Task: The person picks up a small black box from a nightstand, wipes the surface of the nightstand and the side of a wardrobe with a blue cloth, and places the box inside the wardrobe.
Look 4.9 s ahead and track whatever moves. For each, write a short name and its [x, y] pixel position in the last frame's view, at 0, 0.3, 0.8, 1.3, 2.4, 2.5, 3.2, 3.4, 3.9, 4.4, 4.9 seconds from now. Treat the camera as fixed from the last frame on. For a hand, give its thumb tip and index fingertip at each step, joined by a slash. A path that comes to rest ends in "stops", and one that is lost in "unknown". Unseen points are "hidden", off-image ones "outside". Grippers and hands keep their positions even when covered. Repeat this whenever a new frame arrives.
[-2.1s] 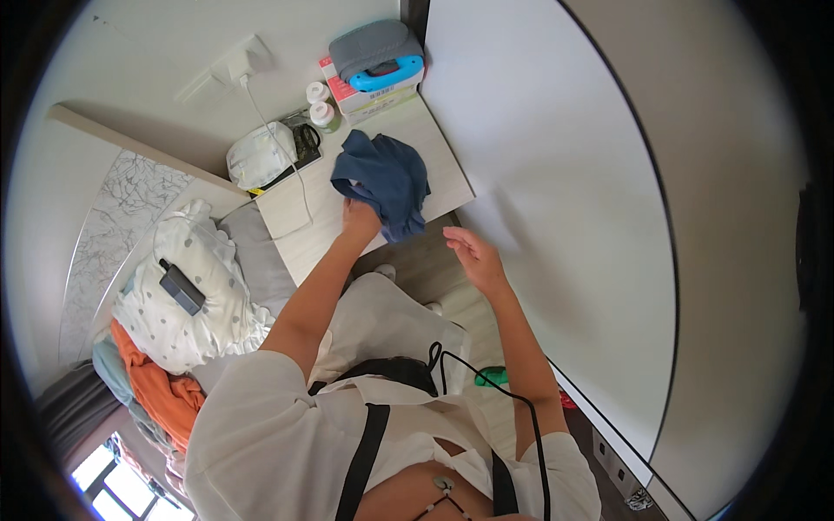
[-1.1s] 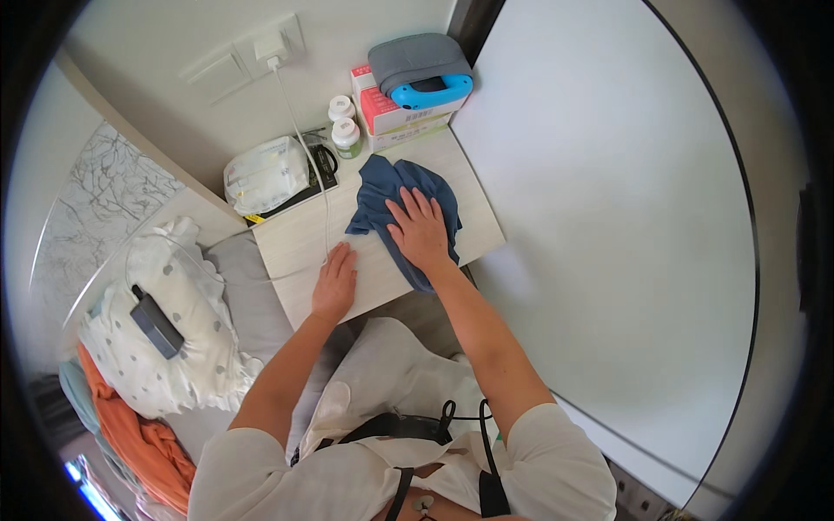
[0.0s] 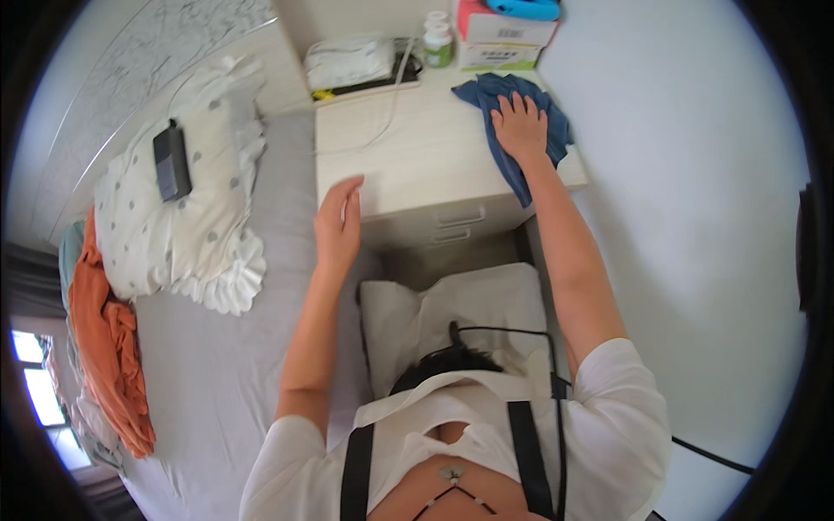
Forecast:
blue cloth: [517, 124] [440, 152] [388, 148] [517, 163] [592, 93] [590, 92] [584, 137] [585, 173] [584, 169] [583, 163] [585, 171]
left hand: [355, 192]/[360, 178] [301, 184]/[302, 168] [300, 179]/[300, 164] [337, 191]/[344, 178] [401, 166]/[409, 160] [400, 167]/[408, 160] [409, 174]/[416, 167] stops
right hand: [495, 112]/[503, 96] [416, 163]/[420, 138] [351, 157]/[353, 132] [511, 167]/[512, 153] [584, 82]/[592, 56] [583, 83]/[588, 57] [581, 130]/[581, 108] [583, 171]/[585, 150] [574, 161]/[574, 138] [582, 158]/[581, 141] [587, 164]/[587, 141]

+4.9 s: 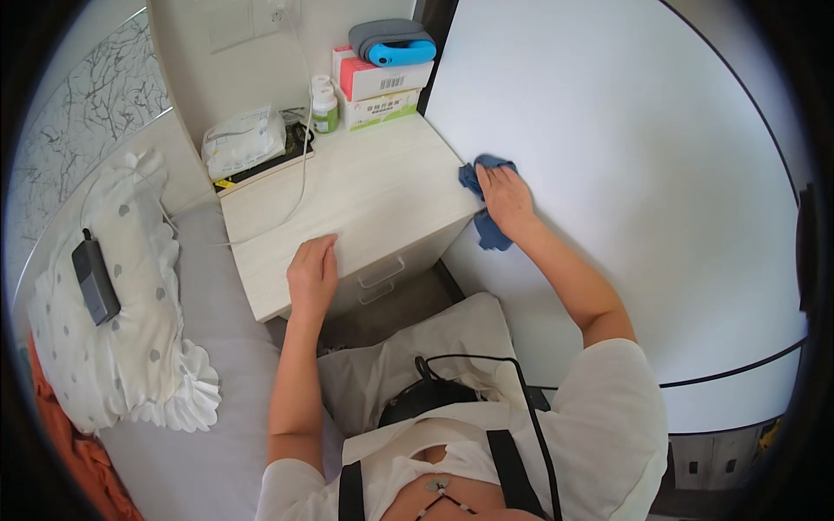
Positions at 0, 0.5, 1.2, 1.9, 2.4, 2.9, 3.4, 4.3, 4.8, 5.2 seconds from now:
blue cloth: [489, 193] [468, 139] [476, 137] [467, 68] [462, 132] [461, 127] [476, 110] [501, 109] [503, 48] [465, 140]
left hand: [328, 247]/[332, 237] [330, 248]/[335, 239] [328, 252]/[333, 240] [380, 180]/[383, 167] [399, 157]/[404, 146] [393, 154]/[396, 146] stops
right hand: [489, 187]/[484, 165] [472, 129]/[466, 109] [481, 124]/[475, 103] [469, 64]/[468, 37] [463, 131]/[458, 112] [459, 123]/[454, 103] [483, 110]/[477, 88] [508, 106]/[501, 81] [512, 45]/[507, 13] [465, 141]/[457, 121]

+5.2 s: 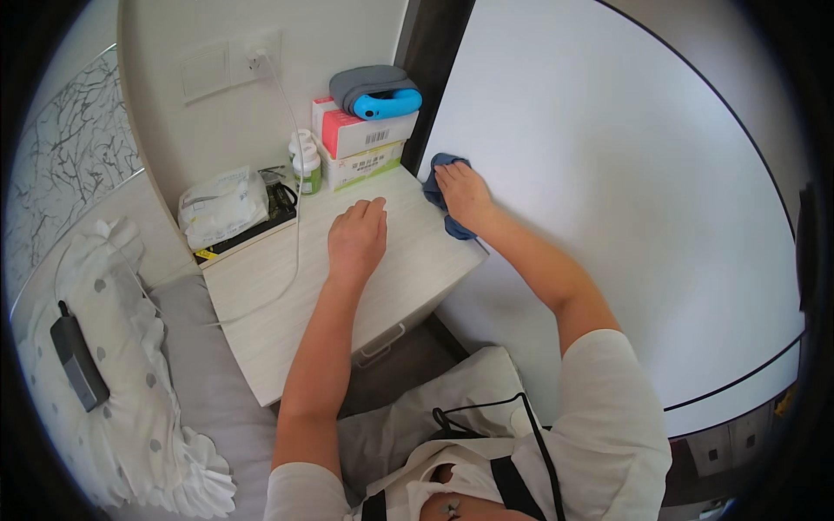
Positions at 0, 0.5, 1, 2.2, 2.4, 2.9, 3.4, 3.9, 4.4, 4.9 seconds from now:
blue cloth: [447, 190] [518, 279] [477, 203] [447, 229] [387, 238] [370, 241] [345, 238] [292, 284] [266, 327] [320, 353]
left hand: [382, 214]/[384, 202] [389, 221]/[389, 208] [384, 218]/[383, 205] [307, 300]/[308, 290] [236, 345]/[231, 333] [248, 335]/[237, 319] [247, 336]/[231, 316] [209, 335]/[199, 317] [181, 346]/[178, 323] [229, 334]/[230, 320]
right hand: [448, 191]/[437, 170] [523, 282]/[513, 260] [475, 194]/[465, 174] [427, 227]/[424, 210] [347, 239]/[341, 223] [338, 233]/[328, 212] [317, 226]/[308, 208] [264, 289]/[243, 270] [248, 349]/[228, 335] [325, 365]/[305, 356]

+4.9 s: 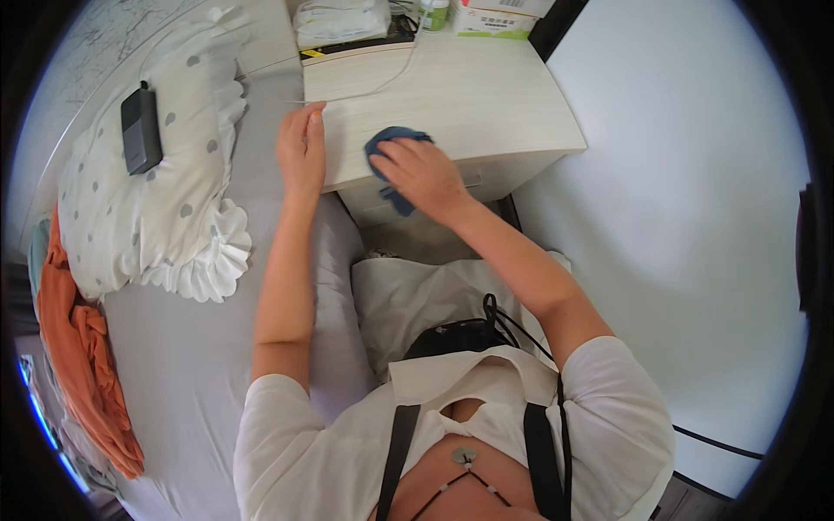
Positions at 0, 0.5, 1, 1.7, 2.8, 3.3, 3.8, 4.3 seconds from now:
blue cloth: [396, 163] [566, 150] [537, 181] [523, 170] [392, 212] [481, 204] [451, 195] [533, 172]
left hand: [314, 115]/[319, 105] [333, 128]/[338, 123] [330, 127]/[334, 125] [328, 126]/[333, 126] [294, 141]/[316, 132] [298, 141]/[320, 136] [295, 144]/[318, 138] [312, 147]/[335, 142]
right hand: [395, 177]/[379, 160] [558, 157]/[562, 133] [557, 171]/[566, 162] [535, 161]/[546, 152] [417, 196]/[406, 192] [499, 191]/[489, 183] [465, 171]/[467, 171] [551, 165]/[542, 158]

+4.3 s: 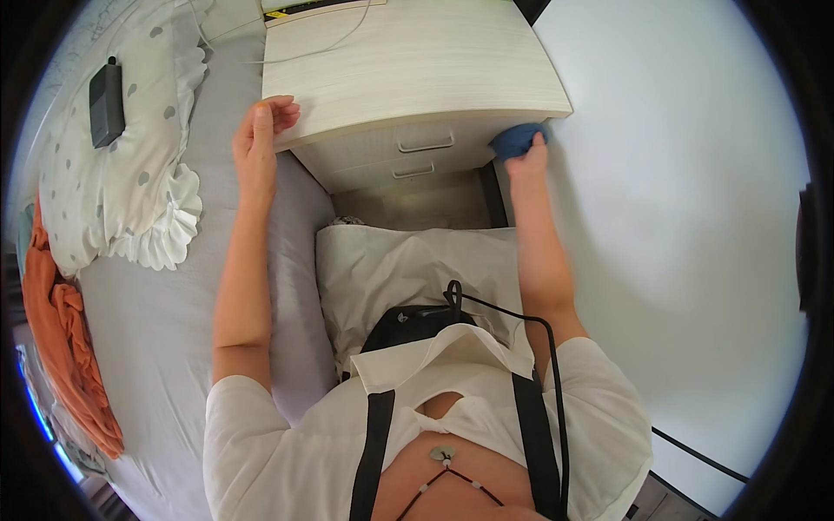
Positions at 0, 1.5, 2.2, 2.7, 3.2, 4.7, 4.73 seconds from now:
blue cloth: [517, 139] [426, 181] [432, 175] [432, 171] [444, 175] [480, 166] [481, 167]
left hand: [261, 104]/[289, 100] [268, 106]/[295, 104] [270, 106]/[296, 104] [271, 108]/[296, 107] [285, 109]/[305, 108] [347, 166]/[351, 161] [349, 166]/[354, 161]
right hand: [537, 132]/[527, 125] [442, 155]/[453, 157] [441, 153]/[450, 158] [437, 151]/[443, 154] [461, 154]/[467, 156] [500, 158]/[487, 148] [497, 159]/[484, 149]

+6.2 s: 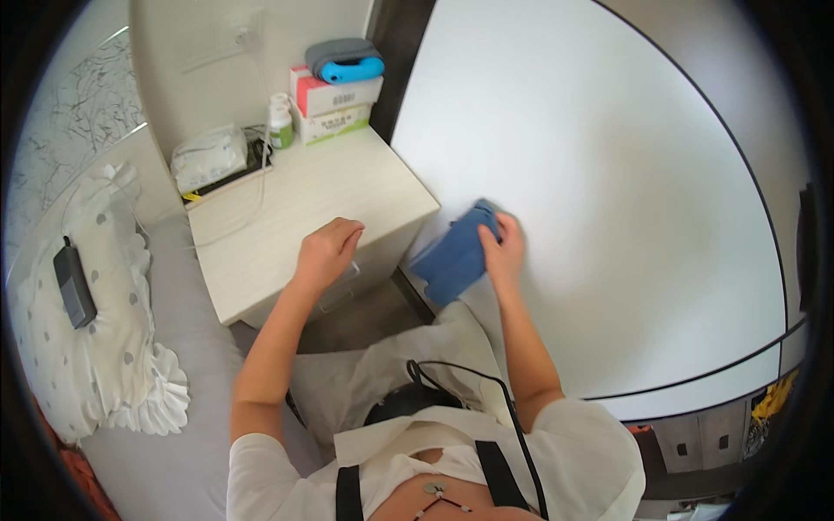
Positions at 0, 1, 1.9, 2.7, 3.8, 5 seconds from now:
blue cloth: [457, 253] [455, 224] [450, 218] [451, 220] [446, 84] [424, 138]
left hand: [357, 232]/[357, 228] [361, 201]/[363, 200] stops
right hand: [481, 228]/[491, 215] [453, 205]/[446, 192] [451, 201]/[449, 186] [451, 207]/[452, 197] [439, 61]/[442, 46] [432, 113]/[436, 103]

